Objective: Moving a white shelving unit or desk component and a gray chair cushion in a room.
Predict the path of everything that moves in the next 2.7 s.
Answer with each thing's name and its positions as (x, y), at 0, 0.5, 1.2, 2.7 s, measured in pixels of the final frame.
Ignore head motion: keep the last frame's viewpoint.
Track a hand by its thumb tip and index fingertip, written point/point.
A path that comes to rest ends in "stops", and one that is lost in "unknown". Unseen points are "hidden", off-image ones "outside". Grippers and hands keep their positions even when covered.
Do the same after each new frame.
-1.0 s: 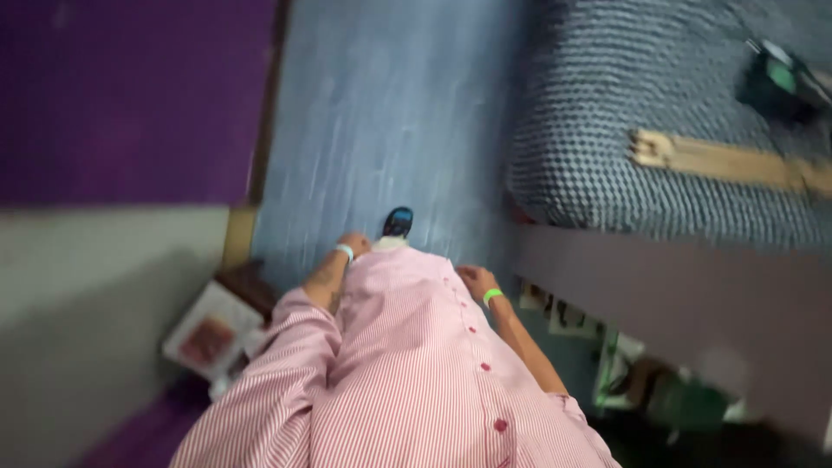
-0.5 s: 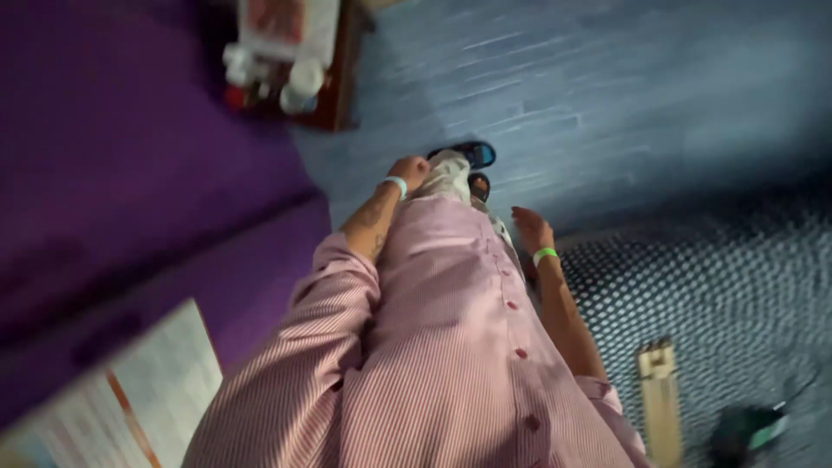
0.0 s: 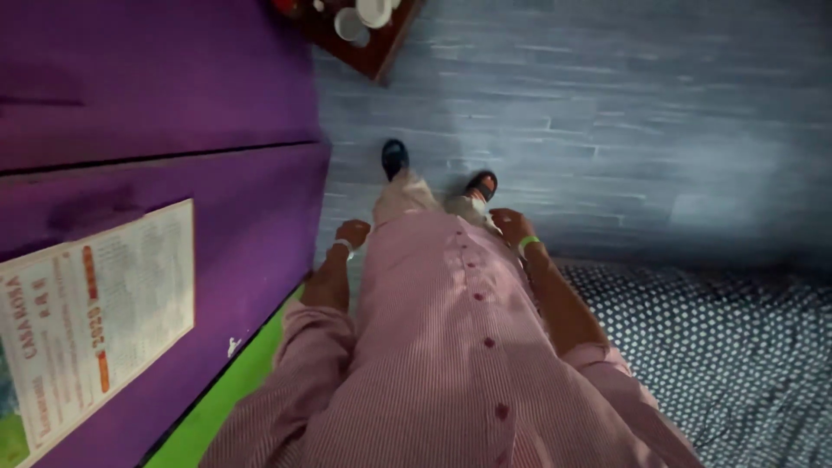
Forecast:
left hand: (369, 227)/(368, 230) (372, 161)/(368, 161) (386, 123)/(388, 122) (596, 87)/(593, 89)
right hand: (495, 219)/(491, 211) (449, 198)/(450, 194) (450, 203)/(453, 195) (541, 188)/(542, 184)

